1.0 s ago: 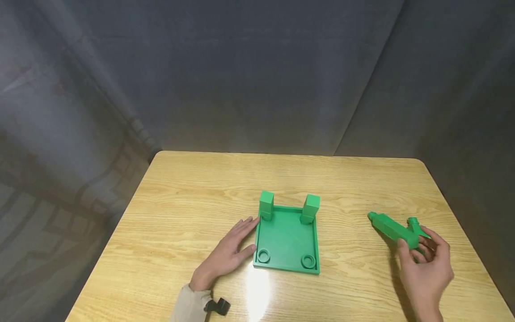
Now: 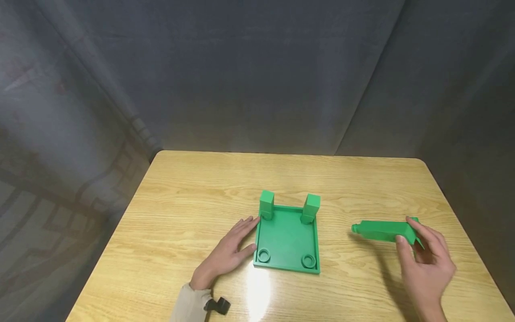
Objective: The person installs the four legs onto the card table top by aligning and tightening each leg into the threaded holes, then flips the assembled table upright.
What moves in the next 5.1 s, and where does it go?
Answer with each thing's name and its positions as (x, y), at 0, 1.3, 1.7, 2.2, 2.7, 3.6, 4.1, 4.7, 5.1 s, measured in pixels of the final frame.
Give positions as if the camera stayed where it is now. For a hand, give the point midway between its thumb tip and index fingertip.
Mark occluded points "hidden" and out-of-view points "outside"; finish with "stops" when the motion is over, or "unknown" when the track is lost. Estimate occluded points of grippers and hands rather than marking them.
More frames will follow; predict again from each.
green table leg: (385, 231) (287, 233) (273, 239) (269, 244) (265, 249) stops
right hand: (411, 231) (294, 224) (275, 233) (268, 239) (259, 252) (263, 247) (267, 246) stops

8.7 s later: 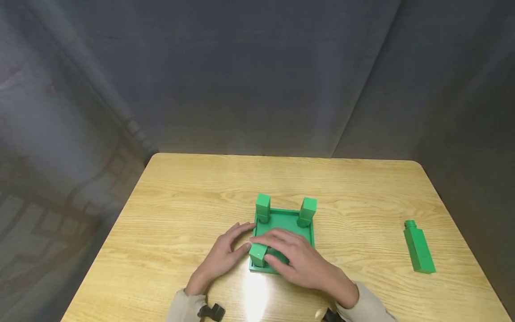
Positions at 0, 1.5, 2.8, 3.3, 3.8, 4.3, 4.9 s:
left hand: (256, 237) (256, 236) (254, 237) (254, 240) (256, 255) stops
right hand: (259, 251) (258, 254) (270, 249) (354, 238) (420, 235) (434, 249) (439, 246)

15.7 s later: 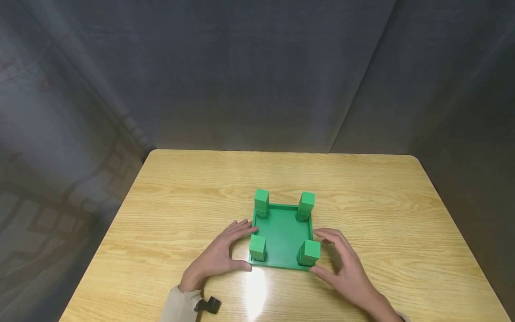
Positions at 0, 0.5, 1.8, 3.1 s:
green square table top: (282, 237) (282, 237) (288, 238) (305, 243)
green table leg: (257, 248) (257, 248) (259, 237) (273, 208)
green table leg: (309, 252) (309, 252) (314, 238) (331, 211)
left hand: (258, 251) (258, 250) (270, 260) (267, 238)
right hand: (315, 253) (316, 257) (318, 257) (341, 247)

